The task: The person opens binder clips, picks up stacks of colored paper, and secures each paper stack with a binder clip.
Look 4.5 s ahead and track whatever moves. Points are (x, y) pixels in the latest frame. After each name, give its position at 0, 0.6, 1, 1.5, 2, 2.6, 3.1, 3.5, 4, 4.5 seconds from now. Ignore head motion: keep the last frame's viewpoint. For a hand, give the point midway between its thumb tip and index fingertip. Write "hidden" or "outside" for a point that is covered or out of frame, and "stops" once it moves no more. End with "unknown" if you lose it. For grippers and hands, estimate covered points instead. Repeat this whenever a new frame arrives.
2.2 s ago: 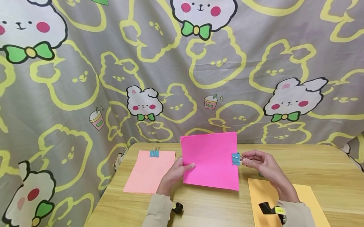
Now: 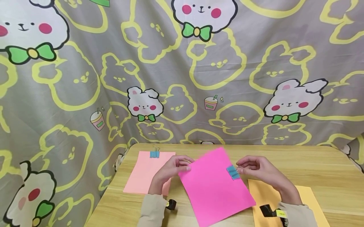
hot pink paper stack: (217, 186) (214, 191) (215, 192) (207, 180) (204, 175) (202, 176) stops
blue binder clip: (233, 172) (229, 174) (228, 173) (214, 155) (205, 153) (201, 154) stops
blue binder clip: (265, 175) (265, 175) (265, 175) (265, 175) (265, 175) (265, 175) (266, 176) (265, 176) (267, 171) (279, 173)
left hand: (193, 167) (203, 171) (203, 169) (192, 162) (187, 164) (182, 166) (180, 170) (180, 172) (186, 171) (212, 171)
right hand: (241, 168) (234, 169) (233, 167) (256, 153) (270, 160) (269, 164) (268, 166) (268, 168) (271, 167) (284, 164)

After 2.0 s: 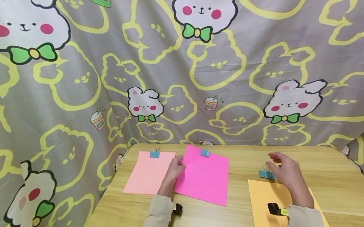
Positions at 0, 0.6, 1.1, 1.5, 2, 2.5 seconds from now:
blue binder clip: (205, 153) (201, 154) stops
blue binder clip: (267, 175) (267, 175) (266, 176) (265, 176) (267, 171) (279, 172)
left hand: (187, 164) (182, 166) (180, 170) (180, 172) (186, 171) (212, 171)
right hand: (270, 160) (269, 164) (267, 166) (268, 168) (271, 168) (283, 164)

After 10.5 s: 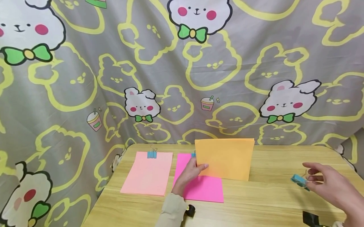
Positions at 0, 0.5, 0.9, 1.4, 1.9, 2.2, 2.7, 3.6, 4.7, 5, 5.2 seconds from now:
blue binder clip: (300, 182) (299, 182) (299, 183) (296, 182) (297, 181) (295, 180) (293, 178) (284, 169) (271, 164) (269, 163) (267, 163)
right hand: (308, 176) (307, 181) (306, 182) (305, 181) (304, 180) (303, 180) (302, 176) (292, 166) (280, 162) (278, 161) (276, 162)

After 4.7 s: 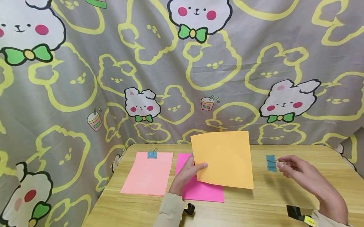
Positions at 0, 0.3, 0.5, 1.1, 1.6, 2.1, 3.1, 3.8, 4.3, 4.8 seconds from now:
blue binder clip: (271, 163) (269, 163) (268, 162) (264, 161) (261, 161) (260, 160) (256, 159) (253, 160) stops
right hand: (281, 161) (278, 161) (276, 162) (273, 160) (271, 160) (271, 160) (266, 158) (263, 157) (260, 158) (259, 159)

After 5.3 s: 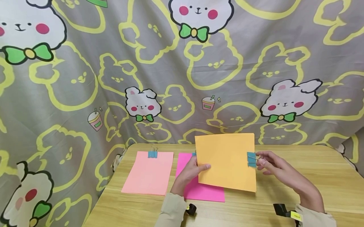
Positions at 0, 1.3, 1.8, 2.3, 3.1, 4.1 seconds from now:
orange paper stack: (226, 161) (241, 176) (244, 176) (265, 183) (269, 195) (259, 186)
blue binder clip: (251, 160) (258, 161) (262, 161) (276, 163) (271, 168) (250, 160)
left hand: (212, 162) (213, 164) (216, 165) (230, 176) (205, 175) (172, 166)
right hand: (260, 157) (266, 154) (271, 156) (282, 154) (272, 160) (249, 154)

